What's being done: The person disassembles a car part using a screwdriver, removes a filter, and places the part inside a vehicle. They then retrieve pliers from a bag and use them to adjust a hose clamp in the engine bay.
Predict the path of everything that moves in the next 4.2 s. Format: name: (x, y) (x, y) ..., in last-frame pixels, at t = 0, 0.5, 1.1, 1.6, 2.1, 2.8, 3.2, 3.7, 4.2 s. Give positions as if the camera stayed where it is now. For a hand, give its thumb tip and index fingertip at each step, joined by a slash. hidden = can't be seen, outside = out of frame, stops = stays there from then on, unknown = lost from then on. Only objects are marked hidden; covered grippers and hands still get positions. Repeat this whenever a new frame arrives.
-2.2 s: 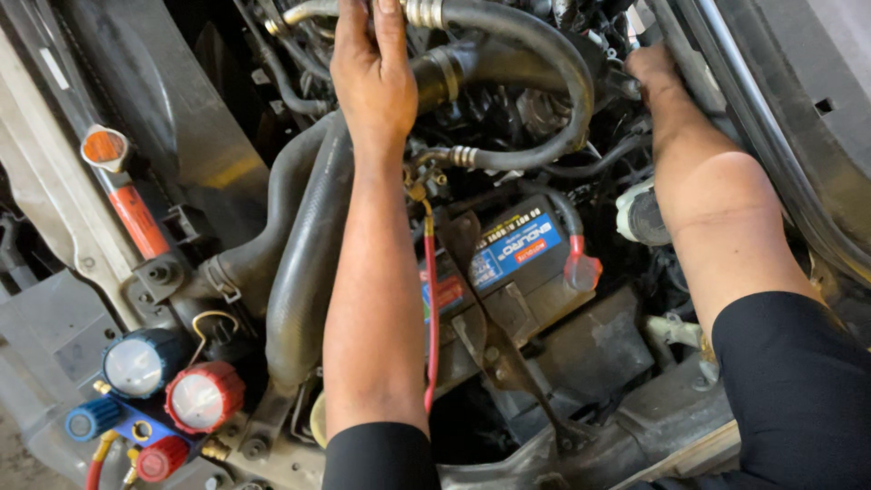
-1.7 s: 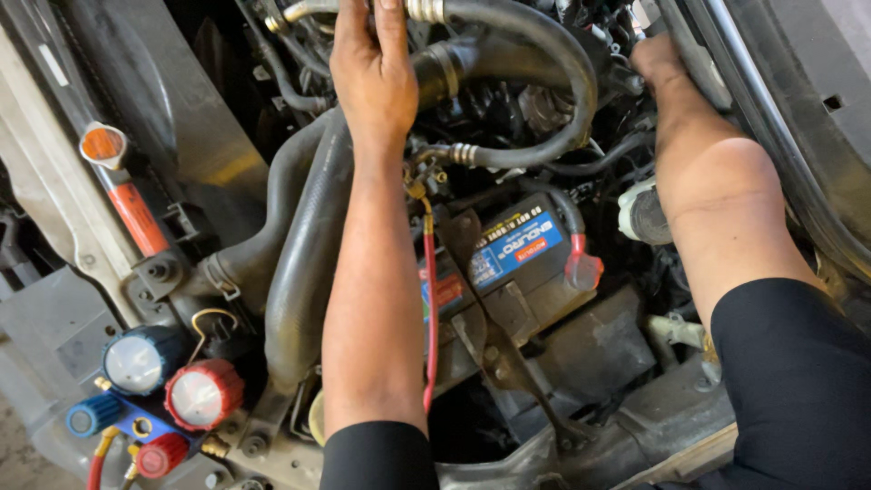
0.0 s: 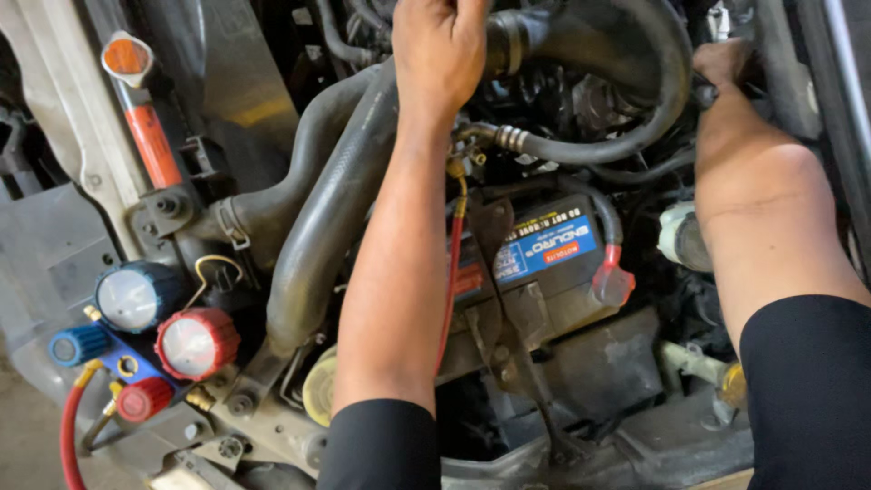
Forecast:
black rubber AC hose with metal pipe end: (671, 41) (670, 31) (668, 18) (673, 18) outside (683, 8) (698, 18) (803, 130) (569, 284)
blue-handled needle-nose pliers: hidden hidden hidden hidden (719, 54) (732, 98) (785, 225) outside outside
right hand: (705, 25)/(711, 32) outside (701, 12)/(712, 17) (703, 27)/(713, 31) (704, 66)/(714, 69) (724, 103)/(731, 106) (782, 291)/(780, 280) outside outside

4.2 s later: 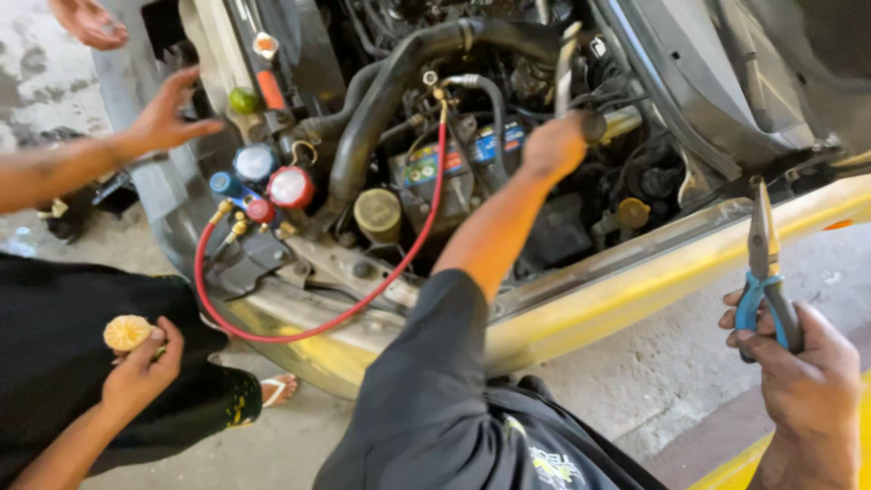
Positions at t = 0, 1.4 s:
black rubber AC hose with metal pipe end: (506, 161) (530, 128)
blue-handled needle-nose pliers: (764, 276) (459, 322)
left hand: (581, 126)/(581, 113) (369, 384)/(354, 348)
right hand: (746, 337)/(759, 327) (516, 338)/(485, 333)

